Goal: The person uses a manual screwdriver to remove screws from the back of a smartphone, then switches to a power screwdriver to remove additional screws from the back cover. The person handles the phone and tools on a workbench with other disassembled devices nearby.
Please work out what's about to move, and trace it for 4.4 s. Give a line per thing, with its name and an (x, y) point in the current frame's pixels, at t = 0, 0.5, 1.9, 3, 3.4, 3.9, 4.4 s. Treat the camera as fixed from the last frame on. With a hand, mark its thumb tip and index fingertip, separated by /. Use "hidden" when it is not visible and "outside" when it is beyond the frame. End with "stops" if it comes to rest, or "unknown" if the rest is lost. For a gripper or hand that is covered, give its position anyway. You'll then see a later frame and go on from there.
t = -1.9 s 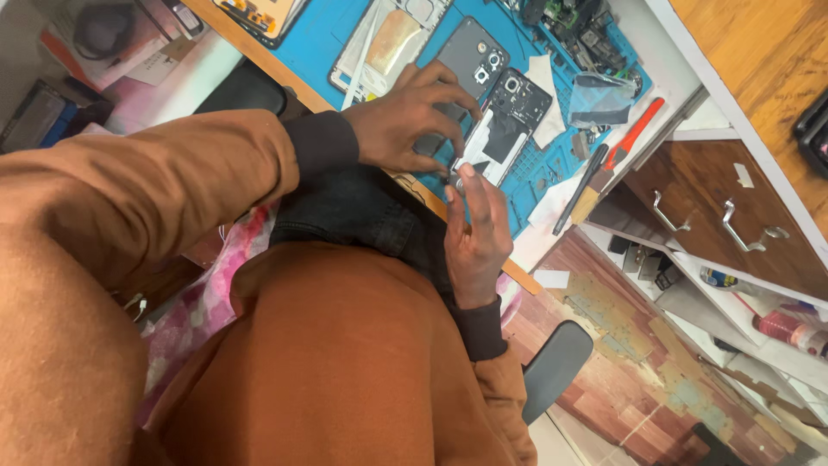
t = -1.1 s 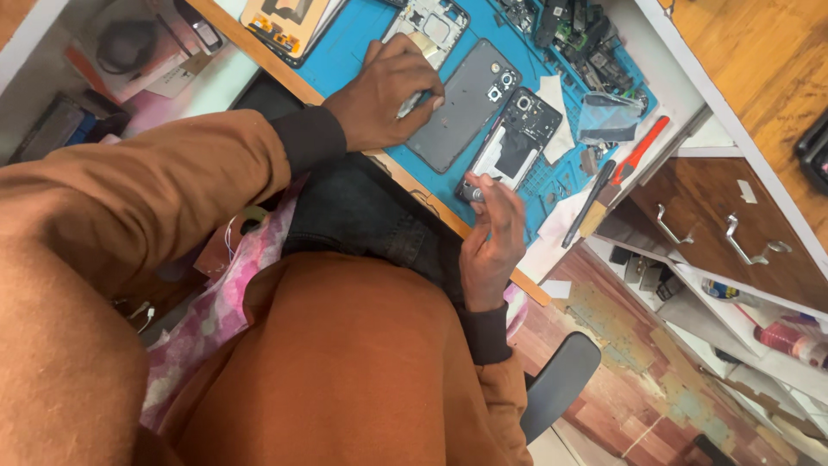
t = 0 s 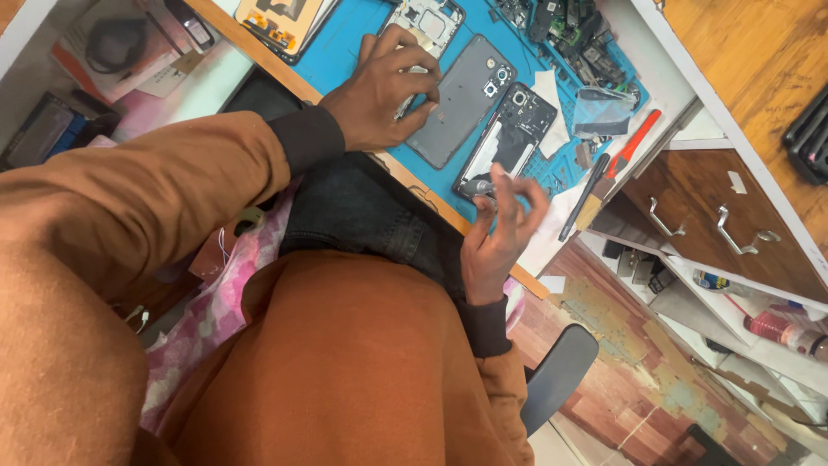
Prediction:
silver precision screwdriver: (480, 188) (475, 183) (514, 163) (523, 184) (522, 183) (518, 184) (501, 190)
left hand: (426, 111)/(424, 105) (405, 207)/(443, 197) (437, 224)/(453, 185) (463, 187)/(479, 162) stops
right hand: (486, 197)/(497, 170) (484, 187)/(494, 157) (501, 169)/(560, 147) (511, 188)/(562, 163) (506, 187)/(563, 160) (501, 188)/(564, 165) (493, 194)/(527, 171)

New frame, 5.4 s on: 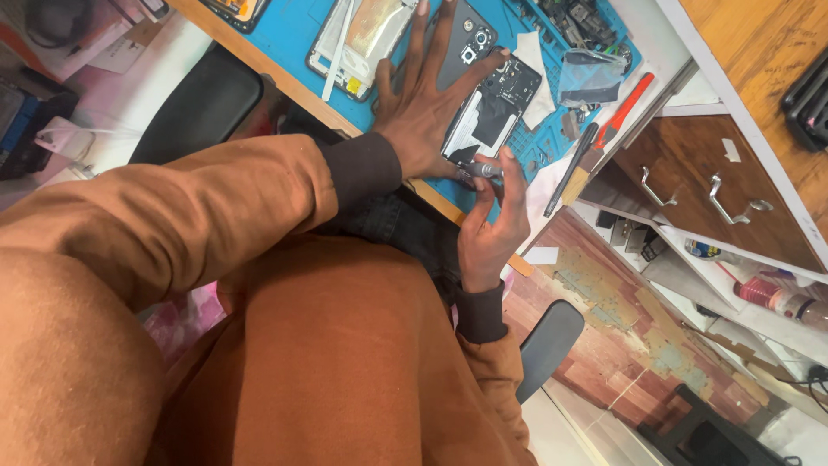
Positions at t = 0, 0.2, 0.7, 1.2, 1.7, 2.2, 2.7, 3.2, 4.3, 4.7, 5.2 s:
silver precision screwdriver: (481, 170) (481, 170) (484, 173) (474, 170) (502, 166) (473, 54) (535, 169) (508, 170) stops
left hand: (460, 181)/(503, 58) (460, 181)/(502, 65) (463, 175)/(525, 78) (456, 179)/(475, 46) (419, 136)/(421, 8) (412, 138)/(418, 36) (438, 178)/(444, 164) (443, 176)/(461, 160) (442, 179)/(457, 160) stops
right hand: (483, 178)/(509, 151) (487, 178)/(501, 152) (472, 176)/(504, 153) (479, 179)/(489, 154) (482, 169)/(540, 140) (452, 68)/(518, 26) (522, 171)/(579, 146) (488, 174)/(547, 147) (487, 179)/(548, 151) stops

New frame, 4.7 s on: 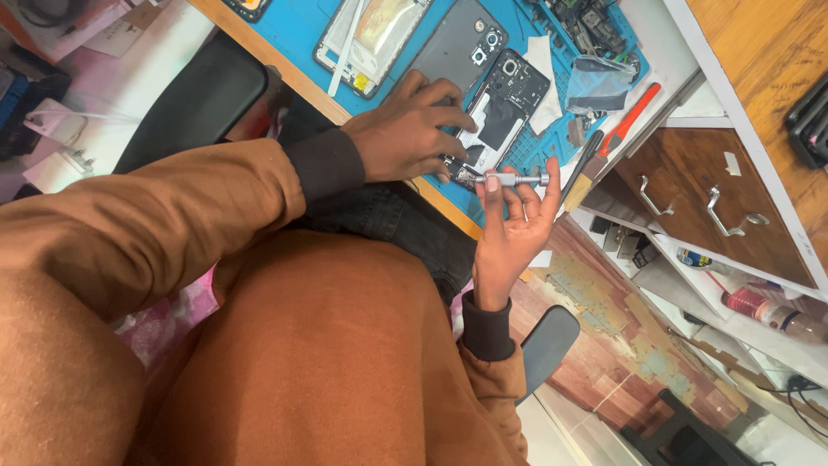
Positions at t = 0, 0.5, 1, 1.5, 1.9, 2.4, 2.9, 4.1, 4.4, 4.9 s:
silver precision screwdriver: (510, 179) (510, 180) (476, 186) (482, 187) (483, 187) (483, 185) (470, 181) (471, 186) (468, 191) (558, 92)
left hand: (445, 183)/(459, 163) (446, 177)/(459, 164) (448, 174)/(457, 163) (448, 177)/(459, 164) (446, 177)/(458, 164) (449, 176)/(459, 162) (455, 170)/(460, 155) (454, 169)/(456, 152) (441, 169)/(455, 156) (456, 221)/(460, 192)
right hand: (489, 183)/(551, 157) (491, 182)/(557, 160) (469, 191)/(504, 168) (472, 195)/(509, 181) (478, 192)/(508, 173) (471, 189)/(512, 174) (473, 190)/(495, 165) (480, 193)/(495, 178) (482, 203)/(482, 187) (551, 98)/(624, 75)

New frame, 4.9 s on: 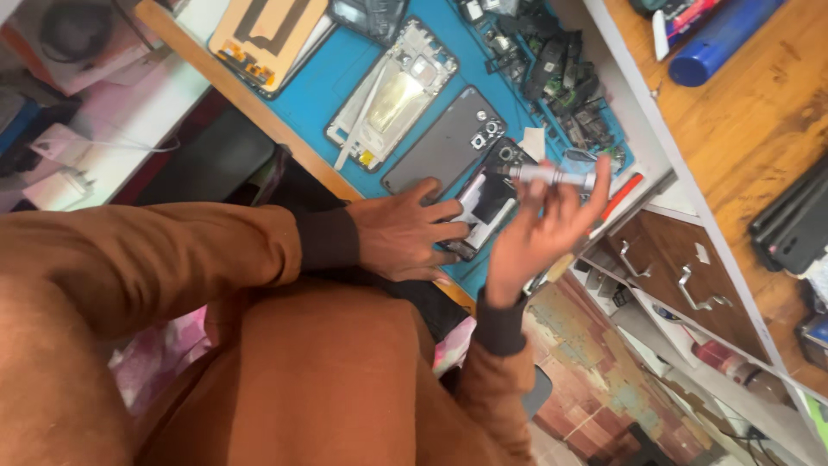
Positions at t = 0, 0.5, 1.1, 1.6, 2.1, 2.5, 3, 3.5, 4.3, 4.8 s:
silver precision screwdriver: (546, 175) (506, 120) (511, 251) (506, 253) (506, 258) (478, 263) (476, 260) (474, 251) (465, 255) (467, 261)
smartphone with exposed back: (493, 198) (476, 186) (499, 189) (495, 192) (493, 192) (496, 191) (491, 196) stops
left hand: (442, 284)/(448, 254) (445, 273)/(445, 245) (446, 240)/(447, 230) (449, 249)/(457, 222) (451, 253)/(457, 223) (450, 247)/(458, 222) (445, 194)/(452, 190) (443, 187)/(431, 109) (478, 198)/(514, 128) (479, 204)/(511, 129)
right hand: (539, 181)/(608, 166) (495, 125)/(555, 95) (495, 259)/(552, 235) (492, 255)/(550, 235) (488, 256)/(552, 243) (482, 266)/(512, 255) (479, 266)/(500, 256) (469, 257)/(508, 247) (466, 270)/(472, 262) (481, 269)/(490, 255)

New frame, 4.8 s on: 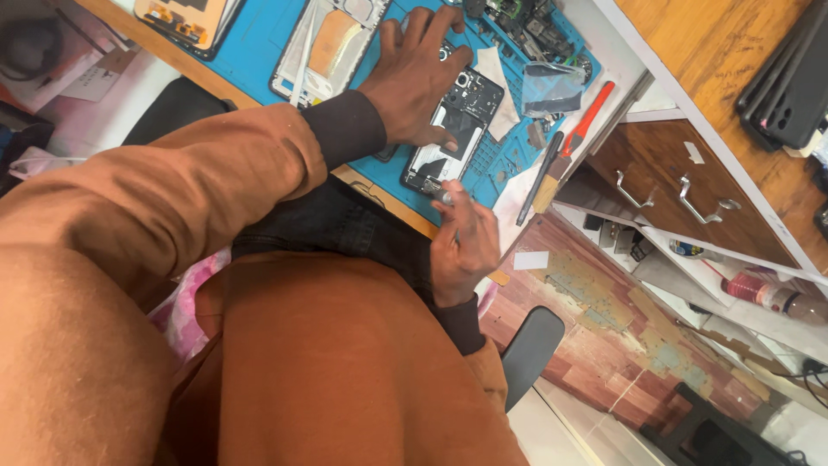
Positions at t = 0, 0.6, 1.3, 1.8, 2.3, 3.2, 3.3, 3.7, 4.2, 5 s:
silver precision screwdriver: (439, 193) (446, 193) (469, 194) stops
smartphone with exposed back: (454, 132) (458, 130) (451, 114) (504, 153) (508, 171) (497, 168) (492, 165) (500, 156) (525, 143) (482, 134)
left hand: (448, 147)/(461, 60) (462, 136)/(465, 63) (462, 105)/outside (447, 40)/(451, 44) (391, 84)/(391, 75) (390, 85)/(389, 79) (390, 85)/(390, 77) (389, 83)/(389, 74) (480, 213)/(488, 144) (446, 186)/(449, 139)
right hand: (458, 203)/(457, 177) (443, 200)/(472, 181) (490, 145)/(510, 116) (548, 170)/(476, 116) (560, 185)/(471, 121) (547, 179)/(489, 132) (543, 174)/(480, 130) (544, 161)/(498, 117) (580, 161)/(538, 109) (477, 187)/(523, 134)

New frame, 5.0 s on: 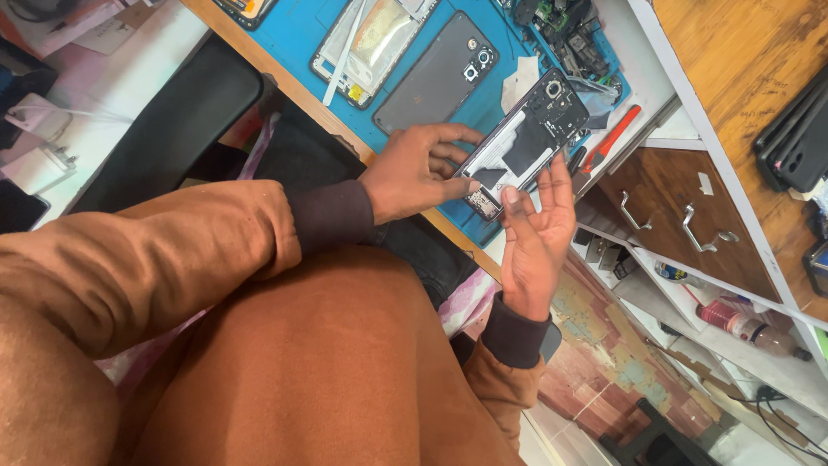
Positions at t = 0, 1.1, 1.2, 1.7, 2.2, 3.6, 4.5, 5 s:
smartphone with exposed back: (521, 144) (519, 163) (511, 162) (470, 120) stops
gray phone back cover: (436, 82) (436, 82) (462, 126) (368, 77) (364, 114) (347, 67) (413, 118) (551, 194)
left hand: (474, 190)/(483, 142) (451, 117)/(517, 10) (456, 128)/(505, 43) outside (415, 57)/(426, 43) (392, 3)/(418, 24) (447, 97)/(491, 59) (550, 133)/(568, 122)
right hand: (505, 195)/(555, 148) (481, 194)/(533, 158) (477, 194)/(525, 155) (455, 158)/(494, 139) (496, 166)/(492, 153) (510, 62)/(517, 64) (569, 138)/(569, 133) (525, 215)/(536, 191)

